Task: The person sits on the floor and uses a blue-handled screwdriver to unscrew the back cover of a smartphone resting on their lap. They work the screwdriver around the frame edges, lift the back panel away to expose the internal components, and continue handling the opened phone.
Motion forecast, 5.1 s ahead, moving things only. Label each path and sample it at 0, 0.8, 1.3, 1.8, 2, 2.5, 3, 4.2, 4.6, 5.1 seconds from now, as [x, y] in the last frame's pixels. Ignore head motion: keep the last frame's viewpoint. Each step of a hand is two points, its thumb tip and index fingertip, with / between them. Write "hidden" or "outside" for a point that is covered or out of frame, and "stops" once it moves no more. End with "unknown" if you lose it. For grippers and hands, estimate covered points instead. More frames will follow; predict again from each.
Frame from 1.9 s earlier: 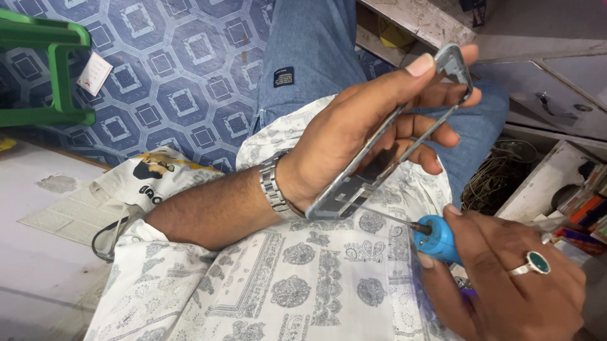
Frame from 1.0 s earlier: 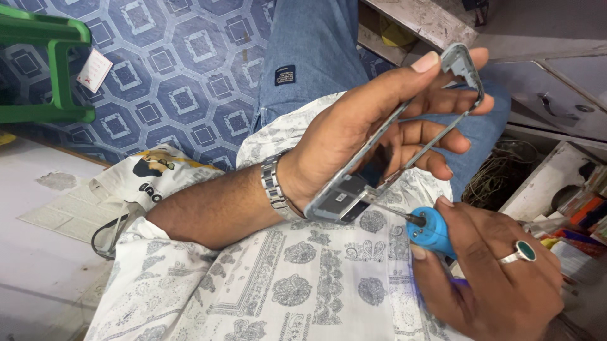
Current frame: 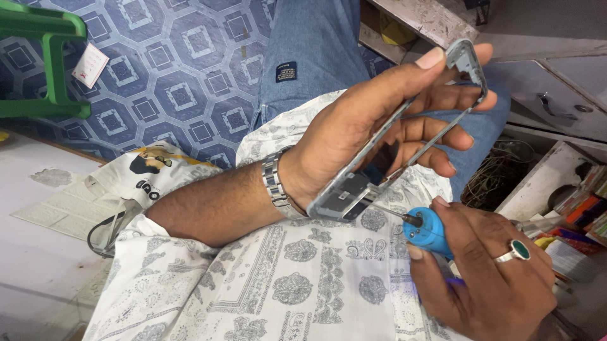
grey smartphone frame: [398, 134] [422, 218] [438, 208] [421, 210] [432, 215] [412, 212] [398, 214] [394, 277] [389, 276] [381, 276]
blue-handled electric screwdriver: [430, 232] [461, 292] [472, 263] [464, 272] [475, 274] [460, 262] [471, 256] [487, 285] [484, 293] [488, 301]
left hand: [414, 62]/[471, 65] [418, 168]/[470, 154] [499, 205]/[531, 139] [577, 245]/[576, 241] [489, 130]/[489, 41] [403, 139]/[467, 150] [395, 146]/[456, 135] [402, 213]/[460, 185] [397, 220]/[456, 189] [394, 225]/[436, 190]
right hand: [415, 244]/[439, 207] [497, 321]/[444, 271] [514, 279]/[454, 243] [499, 283]/[440, 250] [510, 279]/[448, 250] [512, 267]/[439, 247] [518, 270]/[453, 229] [467, 299]/[486, 246] [467, 312]/[488, 267] [476, 323]/[498, 285]

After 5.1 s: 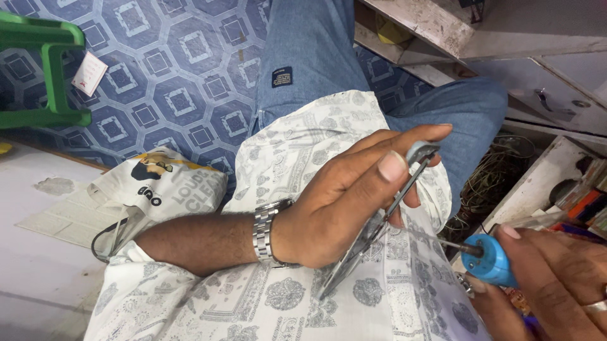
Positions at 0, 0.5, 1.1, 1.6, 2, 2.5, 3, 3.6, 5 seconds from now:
grey smartphone frame: [379, 223] [378, 222] [382, 227] [381, 228] [380, 225] [381, 224] [381, 226] [382, 228] [399, 220]
blue-handled electric screwdriver: [490, 260] [484, 266] [490, 250] [493, 248] [492, 249] [493, 249] [487, 251] [490, 251] [498, 257]
left hand: [390, 162]/[434, 137] [388, 160]/[433, 139] [381, 160]/[437, 151] [381, 158]/[434, 147] [377, 149]/[433, 139] [382, 151]/[432, 139] [381, 153]/[432, 145] [381, 156]/[434, 149] [377, 163]/[452, 145]
right hand: [478, 285]/[500, 242] [472, 284]/[480, 260] [479, 265]/[505, 224] [477, 266]/[505, 222] [477, 265]/[504, 221] [483, 262]/[507, 219] [477, 270]/[501, 225] [483, 268]/[505, 226] [492, 284]/[515, 229]

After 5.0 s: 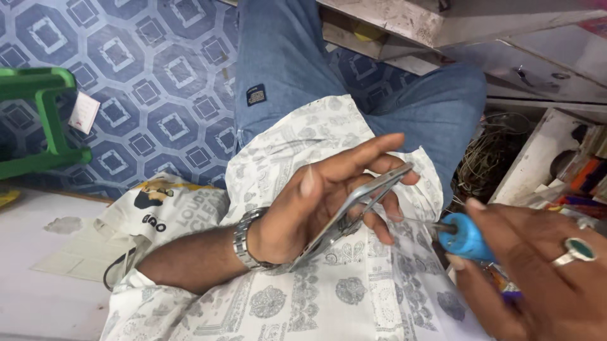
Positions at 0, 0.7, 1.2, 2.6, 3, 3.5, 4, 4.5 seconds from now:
grey smartphone frame: [349, 216] [330, 170] [375, 169] [424, 228] [425, 225] [426, 222] [425, 224] [421, 225]
blue-handled electric screwdriver: [466, 238] [472, 222] [453, 225] [478, 230] [493, 233] [477, 227] [486, 229] [488, 229]
left hand: [315, 169]/[397, 140] [259, 127]/[371, 95] [297, 170]/[369, 56] [343, 301]/[388, 160] [344, 298]/[391, 149] [344, 298]/[387, 153] [343, 301]/[388, 155] [338, 302]/[383, 157]
right hand: [465, 264]/[478, 210] [474, 238]/[445, 195] [501, 238]/[431, 206] [458, 248]/[484, 196] [465, 246]/[498, 196] [457, 248]/[481, 196] [459, 246]/[490, 194] [462, 241]/[496, 191]

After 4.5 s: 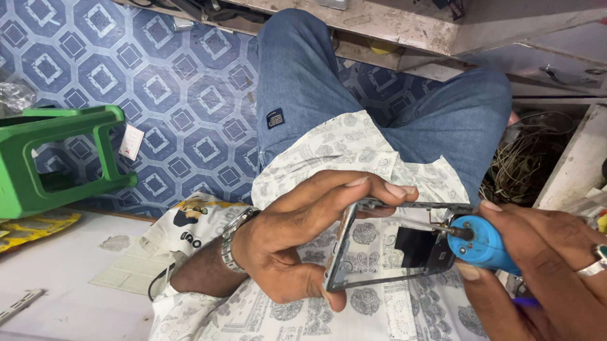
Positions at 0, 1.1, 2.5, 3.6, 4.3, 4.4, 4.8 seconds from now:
blue-handled electric screwdriver: [481, 243] [475, 244] [474, 249] [463, 252] [473, 250] stops
left hand: [331, 307]/[358, 188] [332, 307]/[357, 186] [332, 303]/[357, 180] [328, 303]/[359, 172] [330, 300]/[356, 176] stops
right hand: [459, 255]/[485, 208] [458, 261]/[477, 210] [456, 263]/[476, 212] [443, 275]/[456, 217] [454, 268]/[475, 220] [454, 267]/[475, 219] [452, 271]/[471, 224]

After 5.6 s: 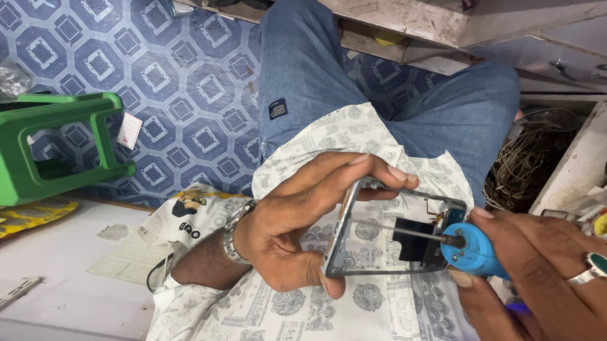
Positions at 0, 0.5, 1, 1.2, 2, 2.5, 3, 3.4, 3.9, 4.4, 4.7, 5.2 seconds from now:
grey smartphone frame: [395, 230] [393, 231] [391, 230] [391, 229] [389, 226] [383, 222] [377, 215] [375, 214] [374, 213] [376, 209] [399, 219] [452, 212]
blue-handled electric screwdriver: [472, 251] [469, 250] [467, 248] [468, 249] [465, 251] [468, 254] [466, 257] [464, 260] [463, 258] [461, 263] [535, 213] [476, 205]
left hand: [334, 293]/[369, 161] [331, 290]/[363, 162] [330, 290]/[364, 159] [330, 291]/[364, 159] [331, 286]/[364, 153] [332, 285]/[358, 154] [332, 282]/[344, 160] [332, 279]/[349, 153] [331, 278]/[348, 151] [329, 265]/[355, 137] [336, 236]/[372, 124] [413, 231]/[459, 148]
right hand: [457, 268]/[475, 218] [455, 267]/[473, 218] [452, 270]/[469, 216] [452, 272]/[468, 218] [453, 273]/[468, 220] [455, 270]/[470, 222] [454, 276]/[468, 226] [454, 279]/[466, 227] [457, 281]/[467, 230] [456, 275]/[468, 224] [527, 244]/[502, 192] [496, 212]/[445, 187]

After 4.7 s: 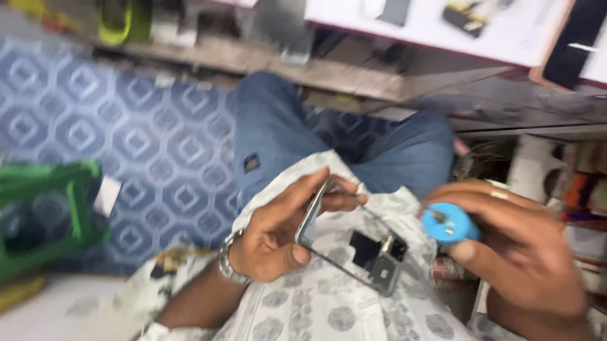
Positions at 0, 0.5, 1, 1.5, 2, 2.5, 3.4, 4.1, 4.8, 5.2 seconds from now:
grey smartphone frame: [351, 239] [399, 233] [402, 242] [418, 252] [429, 255] [401, 250] [377, 181] [332, 173] [331, 201] [331, 226]
blue-handled electric screwdriver: [450, 224] [418, 227] [409, 225] [412, 243] [421, 245] [425, 239] [477, 220] [423, 223] [409, 221] [438, 212]
left hand: [305, 258]/[325, 171] [372, 253]/[394, 183] [328, 201]/[327, 195] [334, 159]/[336, 146] [354, 174]/[359, 161] [359, 234]/[367, 221] [309, 196]/[311, 180] [377, 148]/[373, 137] [384, 150]/[373, 140] [328, 166]/[356, 164]
right hand: [446, 248]/[428, 212] [432, 230]/[394, 214] [417, 230]/[390, 222] [412, 243]/[392, 242] [422, 259]/[402, 250] [427, 244]/[395, 239] [522, 206]/[462, 196] [441, 207]/[413, 195] [408, 216]/[390, 202] [447, 231]/[430, 200]

